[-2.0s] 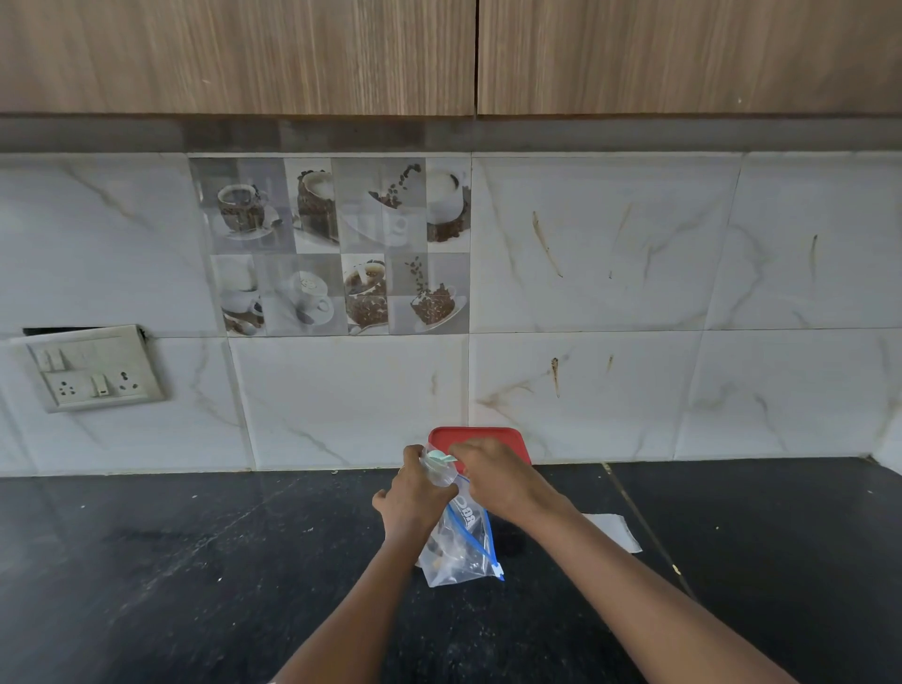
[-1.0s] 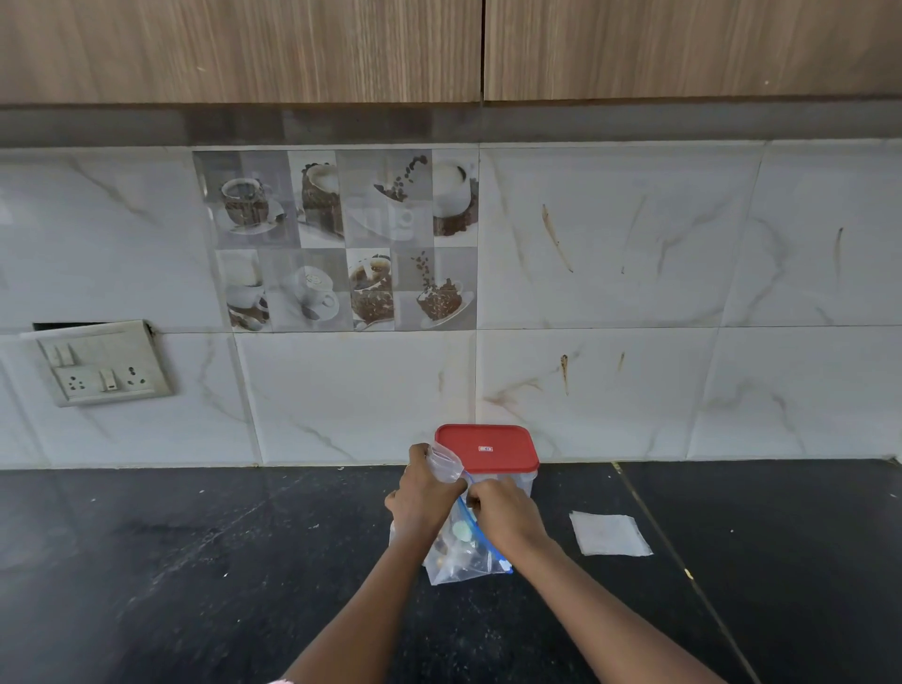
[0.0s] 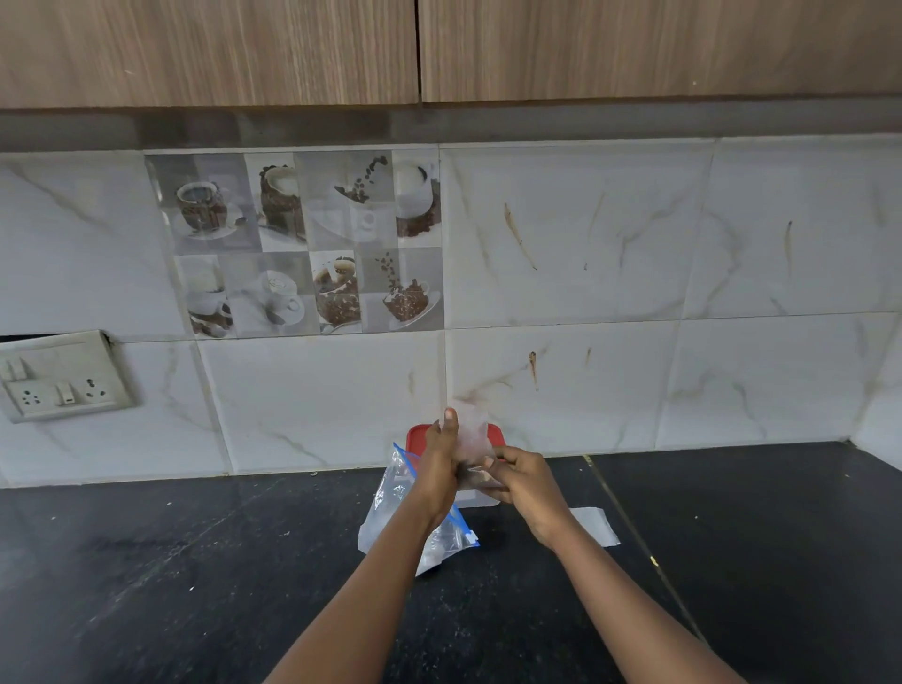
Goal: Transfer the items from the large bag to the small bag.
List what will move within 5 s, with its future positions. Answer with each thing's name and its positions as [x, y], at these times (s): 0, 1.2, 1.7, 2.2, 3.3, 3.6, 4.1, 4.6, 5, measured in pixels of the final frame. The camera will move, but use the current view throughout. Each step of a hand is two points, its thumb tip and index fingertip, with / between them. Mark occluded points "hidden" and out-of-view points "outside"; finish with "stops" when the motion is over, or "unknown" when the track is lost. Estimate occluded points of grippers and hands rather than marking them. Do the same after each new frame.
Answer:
small clear zip bag: [474, 448] [555, 473] [562, 489] [566, 492] [572, 484] [577, 484] [597, 501] [656, 552] [692, 591]
left hand: [457, 405]/[470, 431] [536, 451]/[542, 455] [550, 457]/[553, 460] [541, 460]/[548, 459] [556, 459]/[560, 463] [565, 458]/[569, 463] [582, 474]/[589, 478] [627, 511]/[632, 531] [648, 541]/[654, 532]
right hand: [481, 457]/[469, 456] [560, 454]/[559, 454] [556, 465]/[560, 457] [573, 466]/[572, 462] [572, 466]/[571, 458] [574, 468]/[573, 459] [606, 485]/[609, 478] [675, 537]/[680, 540] [726, 583]/[707, 570]

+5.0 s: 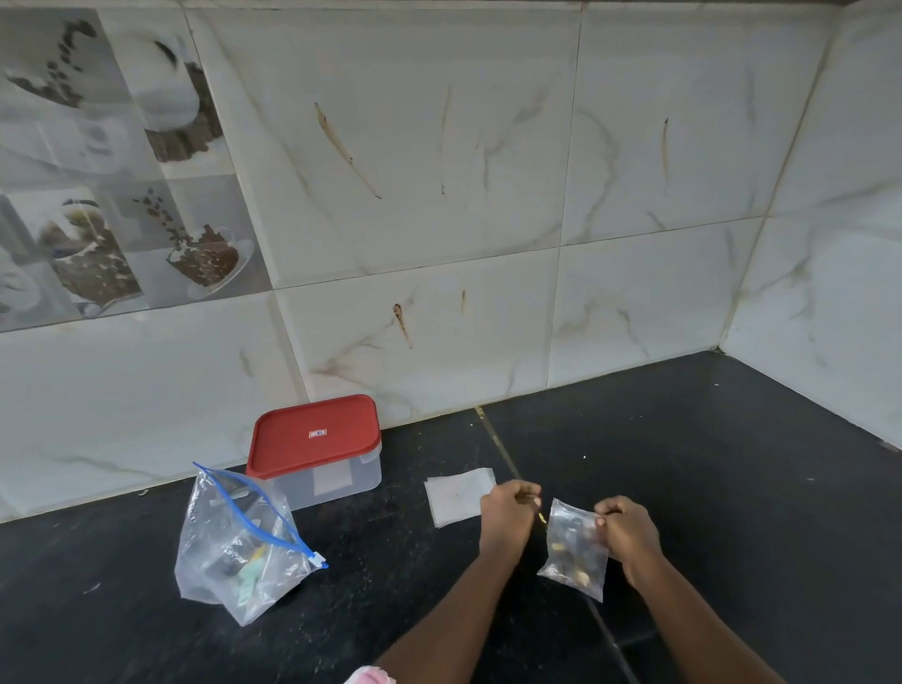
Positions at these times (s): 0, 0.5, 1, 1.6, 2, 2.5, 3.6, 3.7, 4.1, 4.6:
small clear zip bag: [459, 496] [468, 490] [471, 471] [462, 475] [446, 493] [438, 505] [429, 529] [427, 530] [413, 530] [302, 535]
left hand: [532, 504]/[538, 492] [441, 489]/[428, 479] [441, 481]/[446, 476] [460, 466]/[466, 471] [442, 481]/[456, 494] [428, 489]/[435, 513] [455, 534]/[437, 471] [452, 532]/[435, 472] [461, 549]/[426, 467] [343, 519]/[319, 470]
right hand: [609, 528]/[592, 519] [492, 482]/[504, 484] [492, 475]/[502, 478] [460, 483]/[469, 481] [474, 486]/[464, 500] [472, 497]/[469, 505] [434, 504]/[429, 508] [433, 501]/[430, 506] [439, 523]/[426, 523] [371, 470]/[363, 480]

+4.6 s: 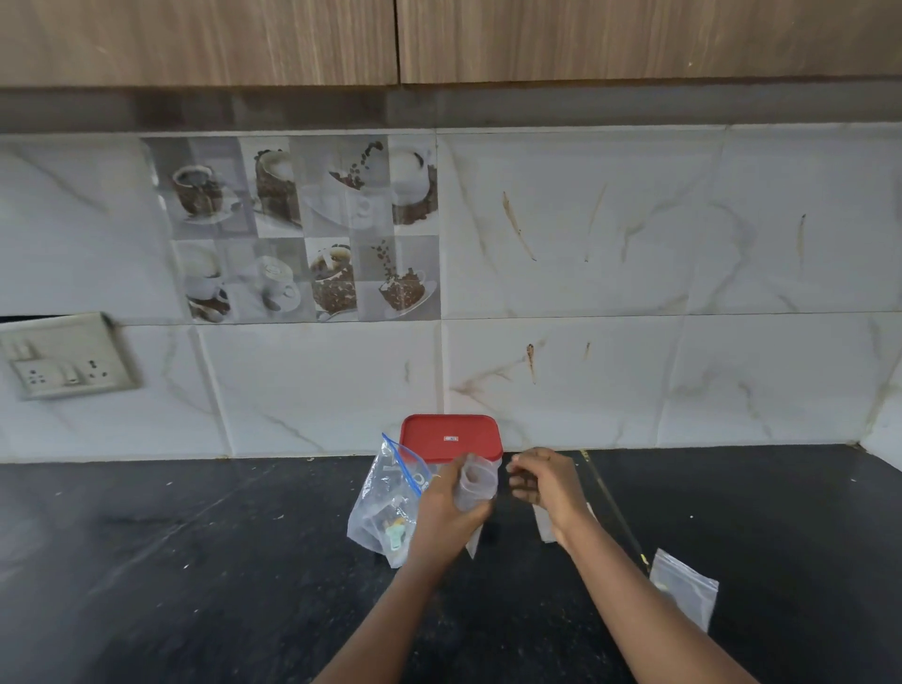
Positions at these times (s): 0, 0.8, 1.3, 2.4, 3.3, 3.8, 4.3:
large clear bag with blue zipper: [388, 505] [417, 490] [431, 515] [447, 545] [465, 538] [480, 531] [461, 532]
mint green measuring spoon: [396, 533] [396, 533] [396, 533] [438, 544] hidden hidden hidden
small clear zip bag: [476, 487] [382, 417] [421, 431] [388, 493] [394, 513] [409, 465] [466, 461]
left hand: [491, 494]/[477, 452] [405, 422]/[369, 395] [420, 435]/[411, 412] [404, 505]/[383, 484] [413, 510]/[421, 506] [429, 460]/[417, 452] [486, 488]/[474, 446]
right hand: [512, 463]/[508, 468] [451, 454]/[438, 455] [467, 499]/[456, 486] [439, 531]/[455, 523] [463, 520]/[466, 528] [473, 526]/[466, 524] unknown

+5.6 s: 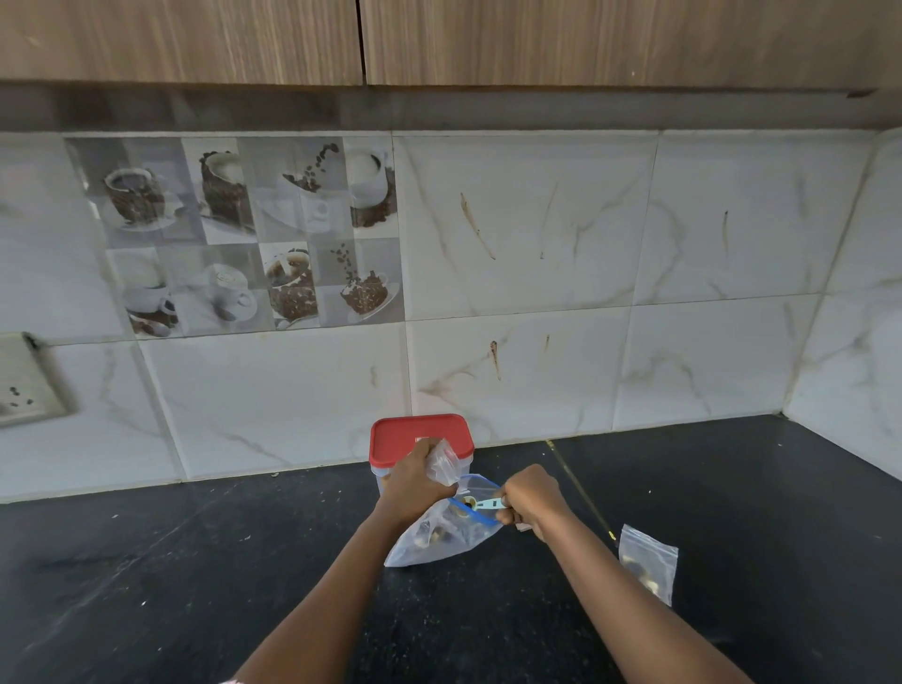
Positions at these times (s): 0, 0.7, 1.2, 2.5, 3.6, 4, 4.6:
large clear bag with blue zipper: [447, 527] [450, 529] [447, 529] [422, 524] [460, 509] [455, 501] [455, 522]
mint green measuring spoon: [485, 503] [507, 485] [443, 457] [423, 519] [442, 521] [434, 509] [456, 497]
small clear zip bag: [444, 463] [439, 467] [433, 468] [358, 479] [389, 506] [390, 502] [446, 443]
left hand: [458, 484]/[440, 437] [468, 488]/[434, 437] [459, 484]/[429, 440] [373, 489]/[356, 474] [409, 495]/[392, 490] [413, 496]/[399, 490] [470, 456]/[438, 427]
right hand: [517, 493]/[502, 499] [542, 482]/[524, 486] [471, 454]/[448, 439] [447, 502]/[445, 501] [474, 518]/[457, 512] [470, 510]/[447, 501] [445, 480]/[430, 482]

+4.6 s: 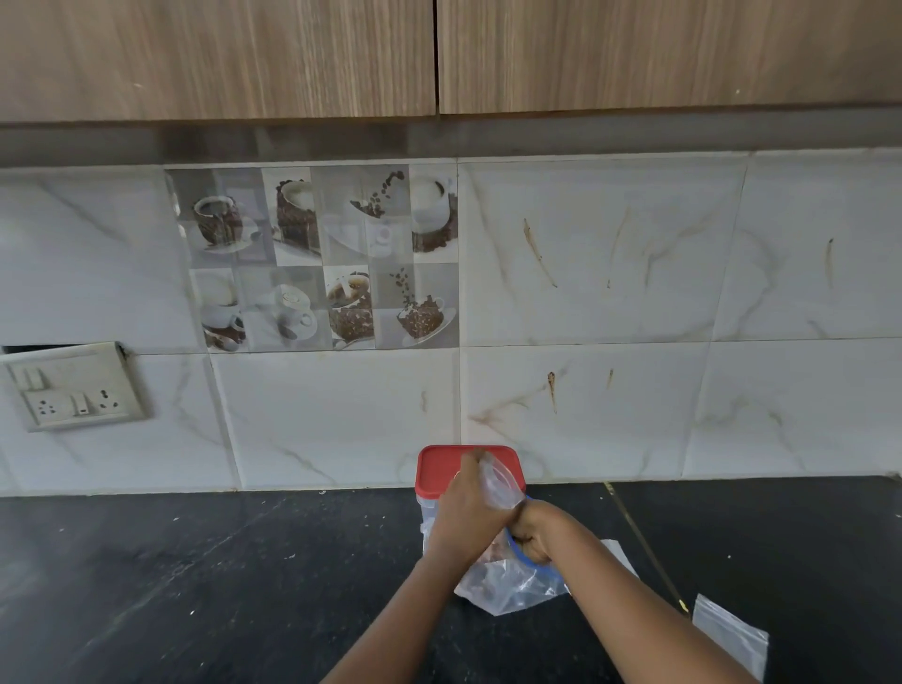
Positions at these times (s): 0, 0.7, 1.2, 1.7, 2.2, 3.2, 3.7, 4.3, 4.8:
large clear bag with blue zipper: [505, 575] [513, 571] [516, 580] [512, 581] [512, 581] [476, 562] [514, 546] [535, 557] [531, 556]
mint green measuring spoon: [505, 542] [536, 530] [559, 509] [507, 497] [540, 527] [477, 569] [499, 547] [518, 566] [506, 554]
small clear zip bag: [498, 484] [494, 480] [490, 497] [491, 502] [483, 492] [422, 486] [451, 597] [469, 566] [478, 516]
left hand: [523, 501]/[489, 465] [510, 488]/[481, 454] [513, 512]/[487, 471] [517, 511]/[482, 472] [505, 504]/[475, 470] [439, 489]/[421, 466] [464, 586]/[448, 575] [478, 559]/[457, 536] [491, 522]/[467, 489]
right hand: [494, 522]/[479, 524] [560, 533]/[548, 531] [599, 515]/[580, 514] [544, 504]/[516, 487] [574, 505]/[543, 498] [497, 548]/[494, 545] [528, 544]/[515, 540] [548, 571]/[535, 560] [538, 564]/[521, 554]

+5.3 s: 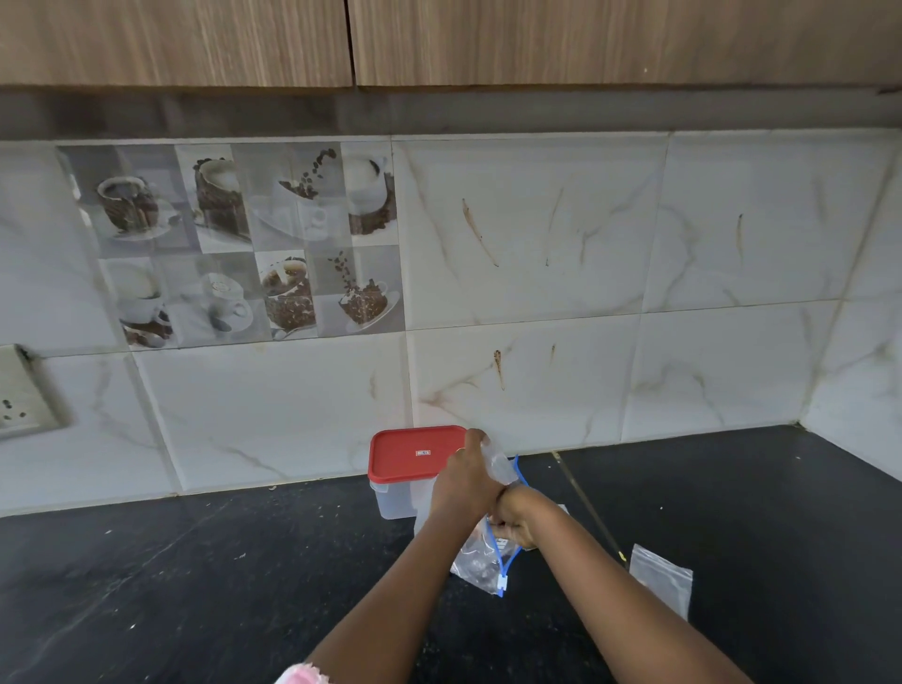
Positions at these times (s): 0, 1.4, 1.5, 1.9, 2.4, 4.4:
large clear bag with blue zipper: [476, 547] [485, 554] [483, 553] [483, 547] [476, 538] [493, 534]
mint green measuring spoon: hidden [508, 481] [500, 479] [483, 478] [507, 490] hidden
small clear zip bag: [495, 460] [485, 486] [481, 484] [479, 480] [477, 473] [427, 561]
left hand: [501, 478]/[484, 441] [512, 502]/[477, 462] [506, 499]/[472, 460] [501, 496]/[470, 459] [490, 488]/[469, 458] [433, 548]/[421, 532]
right hand: [500, 515]/[476, 498] [530, 483]/[521, 476] [525, 486]/[507, 474] [525, 491]/[497, 480] [540, 482]/[526, 480] [484, 514]/[483, 522]

